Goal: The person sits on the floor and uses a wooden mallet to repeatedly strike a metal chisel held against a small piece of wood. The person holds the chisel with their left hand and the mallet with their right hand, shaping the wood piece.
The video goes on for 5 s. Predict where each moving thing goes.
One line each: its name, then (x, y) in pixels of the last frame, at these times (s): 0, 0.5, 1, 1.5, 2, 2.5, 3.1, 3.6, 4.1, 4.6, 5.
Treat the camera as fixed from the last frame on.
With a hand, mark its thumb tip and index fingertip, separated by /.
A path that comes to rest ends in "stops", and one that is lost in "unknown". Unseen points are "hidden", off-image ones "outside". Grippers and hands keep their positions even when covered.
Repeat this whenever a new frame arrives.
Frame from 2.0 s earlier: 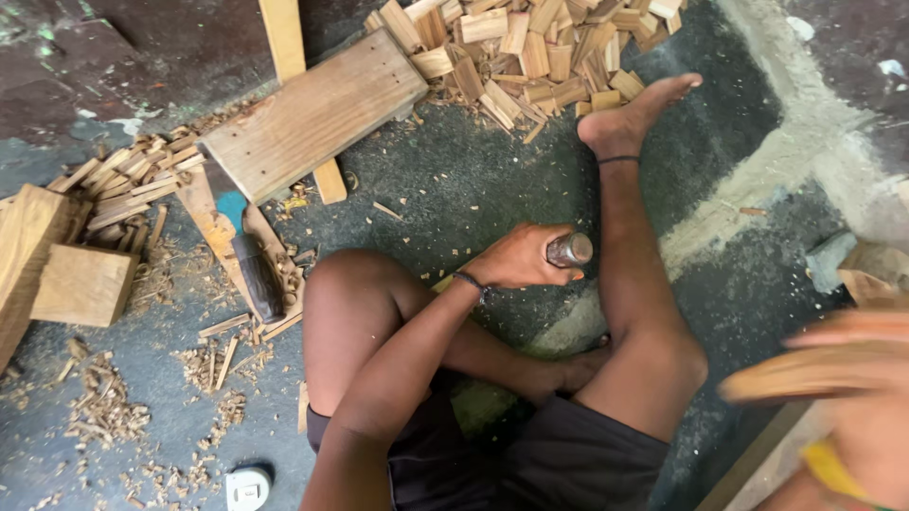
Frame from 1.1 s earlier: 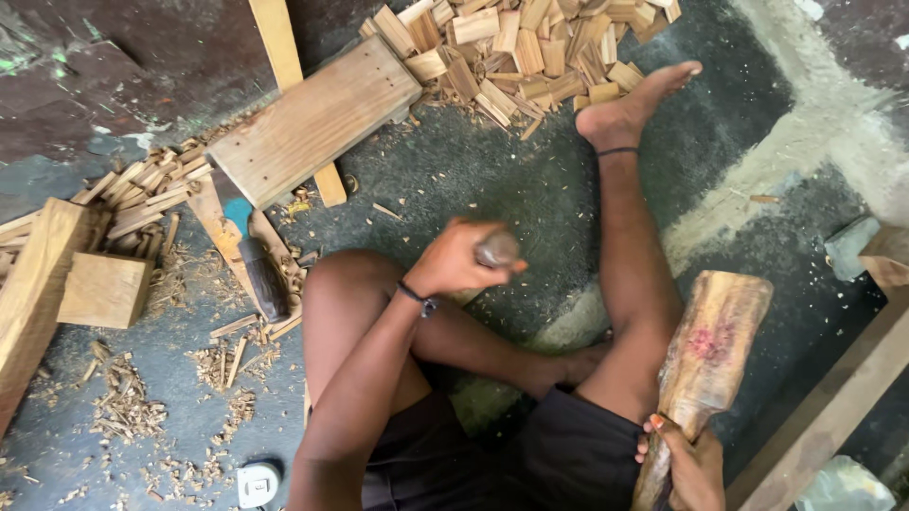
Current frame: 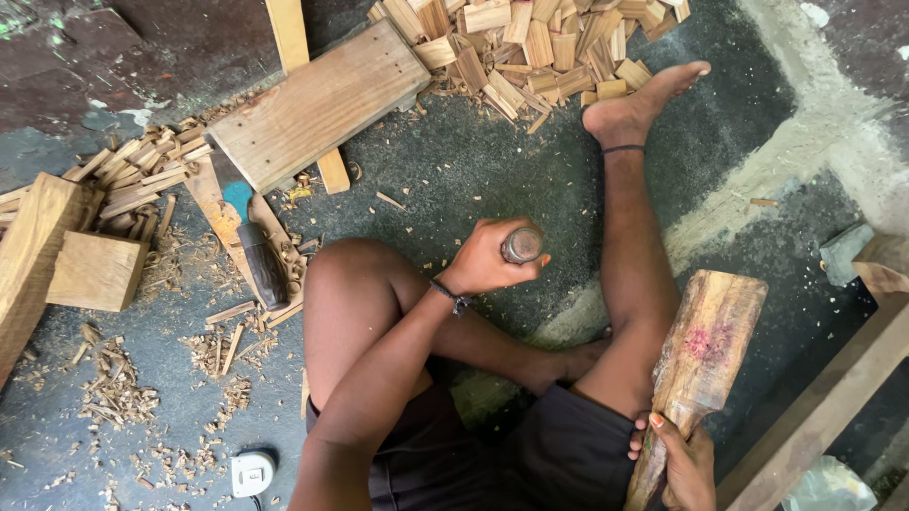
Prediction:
wooden mallet: (696, 372) (694, 374) (765, 398) (686, 324) (608, 253) (816, 442) (809, 258) (645, 350) (711, 396) (685, 385) (689, 386)
metal chisel with round handle end: (520, 247) (523, 248) (535, 243) (546, 246) (542, 243) (551, 263) (553, 255) (570, 234) (591, 215) (537, 231) (500, 237)
left hand: (543, 261)/(533, 244) (547, 262)/(534, 247) (557, 267)/(548, 250) (563, 270)/(553, 250) (555, 281)/(555, 258) (558, 295)/(560, 272) (552, 282)/(556, 259) (566, 266)/(566, 254) (599, 246)/(589, 233) (552, 258)/(532, 248) (526, 256)/(512, 244)
right hand: (658, 415)/(654, 408) (657, 412)/(651, 406) (702, 176)/(695, 181) (706, 75)/(686, 79) (590, 316)/(633, 282) (690, 75)/(653, 66) (575, 174)/(631, 148) (605, 408)/(621, 406) (653, 439)/(663, 432) (632, 426)/(657, 418) (639, 422)/(653, 422)

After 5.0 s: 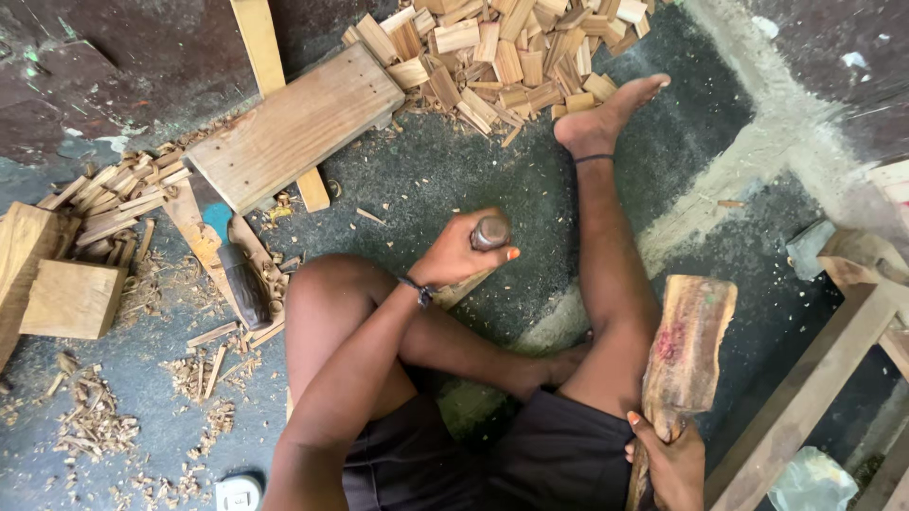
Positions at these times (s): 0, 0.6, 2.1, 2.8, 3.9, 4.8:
wooden mallet: (682, 375) (693, 373) (802, 380) (551, 289) (618, 372) (732, 400)
metal chisel with round handle end: (489, 234) (505, 250) (485, 249) hidden (482, 248) (487, 254)
left hand: (515, 251)/(500, 240) (523, 276)/(508, 253) (496, 278)/(492, 257) (510, 285)/(517, 250) (511, 253)/(498, 245) (506, 265)/(491, 254)
right hand: (635, 413)/(649, 413) (634, 373)/(660, 364) (672, 84)/(647, 83) (594, 353)/(630, 333) (602, 439)/(609, 424) (660, 459)/(680, 431)

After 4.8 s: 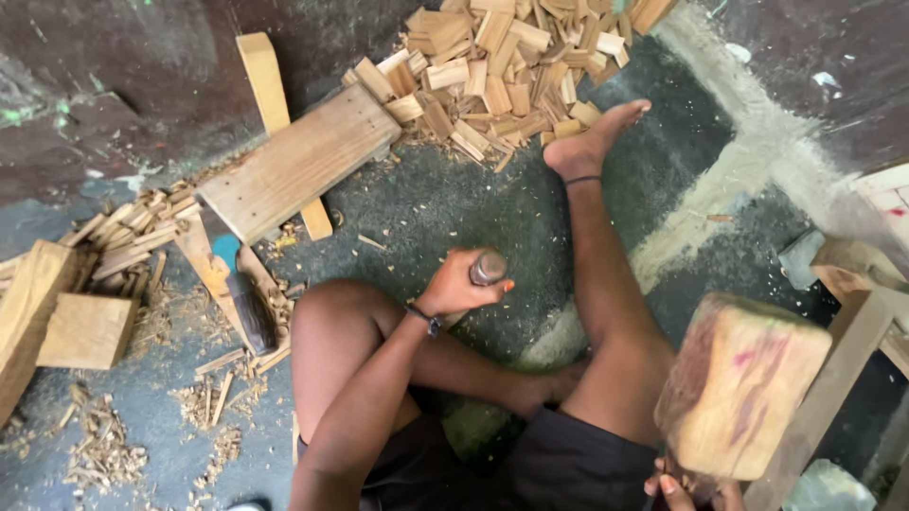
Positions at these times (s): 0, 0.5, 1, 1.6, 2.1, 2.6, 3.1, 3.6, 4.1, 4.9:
wooden mallet: (731, 405) (852, 481) (816, 400) (768, 292) (846, 405) (710, 348) (624, 311) (661, 409) (589, 388) (864, 454)
metal chisel with round handle end: (487, 268) (514, 281) (531, 297) (517, 279) (500, 271) (509, 274) (515, 278) (511, 322) (464, 252) (489, 265)
left hand: (506, 278)/(492, 268) (527, 301)/(521, 285) (532, 315)/(540, 295) (520, 298)/(524, 282) (518, 295)/(510, 283) (518, 296)/(514, 281) (516, 311)/(524, 293) (513, 340)/(509, 320) (494, 260)/(475, 259) (511, 283)/(495, 273)
right hand: (666, 468)/(684, 438) (643, 132)/(635, 120) (648, 93)/(634, 103) (578, 175)/(620, 158) (664, 157)/(660, 150) (650, 86)/(628, 88) (640, 394)/(673, 375) (576, 84)/(665, 78) (658, 106)/(645, 112) (655, 100)/(641, 104)

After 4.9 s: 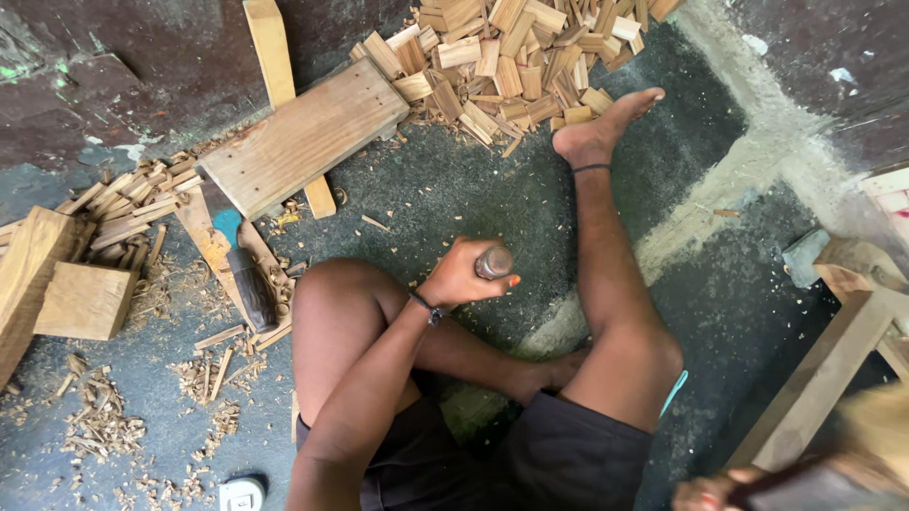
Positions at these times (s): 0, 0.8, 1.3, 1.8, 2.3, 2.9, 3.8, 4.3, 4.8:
wooden mallet: (859, 457) (663, 358) (549, 301) (651, 381) (680, 376) (688, 394) (700, 392) (694, 386) (692, 381)
metal chisel with round handle end: (493, 263) (496, 275) (473, 245) (452, 217) (471, 247) (522, 240) (521, 250) (509, 233) (514, 249)
left hand: (515, 281)/(499, 271) (513, 308)/(495, 286) (512, 311)/(520, 271) (483, 230)/(483, 223) (498, 258)/(485, 244) (550, 254)/(534, 234) (543, 265)/(524, 252) (539, 246)/(518, 235) (538, 268)/(523, 254)
right hand: (666, 96)/(650, 99) (633, 96)/(658, 103) (584, 366)/(624, 329) (617, 452)/(637, 435) (628, 442)/(636, 442) (638, 453)/(641, 456) (650, 444)/(654, 443) (644, 438)/(648, 443) (643, 437)/(646, 438)

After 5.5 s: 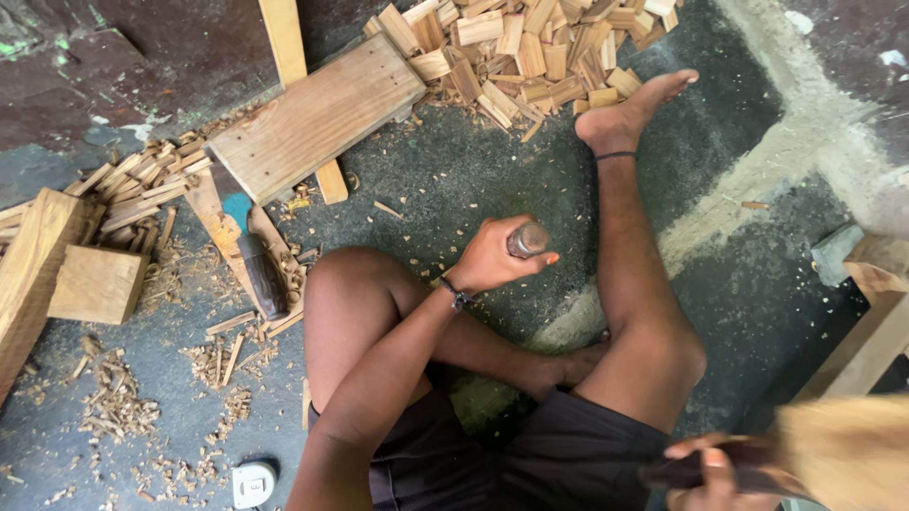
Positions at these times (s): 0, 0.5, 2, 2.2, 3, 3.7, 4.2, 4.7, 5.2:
wooden mallet: (824, 457) hidden hidden (651, 260) (621, 280) (602, 293) (694, 324) (763, 379) (728, 343)
metal chisel with round handle end: (527, 240) (527, 243) (549, 235) (552, 234) (543, 238) (537, 251) (456, 299) (517, 245) (540, 225)
left hand: (555, 262)/(538, 244) (547, 270)/(533, 253) (555, 264)/(554, 239) (555, 265)/(555, 242) (552, 268)/(548, 246) (550, 281)/(550, 260) (496, 305)/(483, 284) (551, 275)/(537, 254) (555, 255)/(546, 229)
right hand: (673, 166)/(678, 165) (700, 46)/(703, 62) (678, 55)/(657, 63) (570, 235)/(628, 222) (698, 71)/(679, 78) (608, 372)/(639, 358) (652, 388)/(656, 388) (732, 231)/(730, 223) (671, 414)/(666, 408)

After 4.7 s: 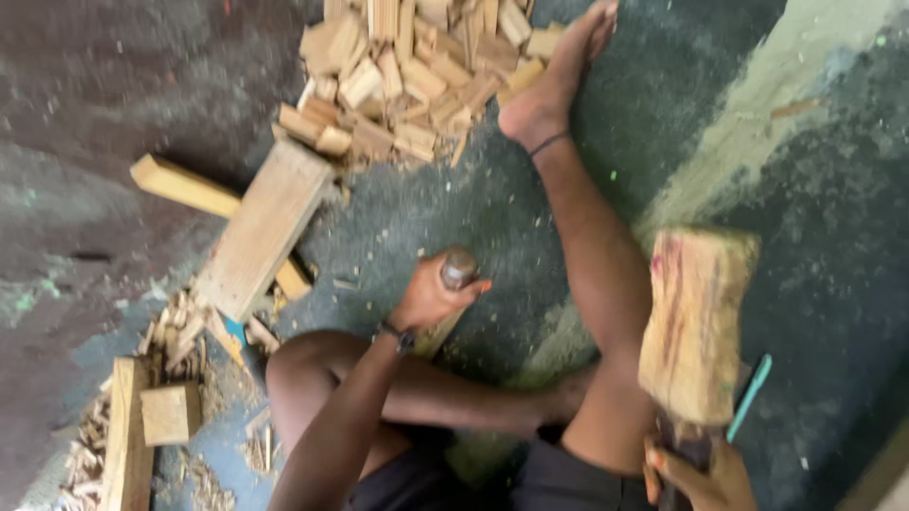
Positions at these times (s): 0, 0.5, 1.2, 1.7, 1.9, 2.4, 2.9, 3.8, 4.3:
wooden mallet: (693, 355) (670, 328) (710, 345) (646, 331) (636, 333) (640, 334) (642, 329) (631, 336) (636, 338)
metal chisel with round handle end: (456, 271) (472, 249) (502, 271) (492, 287) (478, 303) (462, 290) (440, 275) (510, 272) (498, 277)
left hand: (491, 293)/(478, 277) (491, 274)/(481, 252) (535, 276)/(516, 269) (518, 295)/(495, 287) (503, 308)/(485, 298) (492, 288)/(472, 285) (477, 267)/(453, 263) (531, 290)/(513, 273) (520, 297)/(504, 276)
right hand: (625, 221)/(634, 214) (629, 410)/(627, 406) (684, 415)/(684, 414) (632, 403)/(638, 404) (625, 401)/(631, 400) (626, 398)/(632, 400) (629, 395)/(634, 395) (617, 398)/(626, 399) (625, 401)/(631, 405)

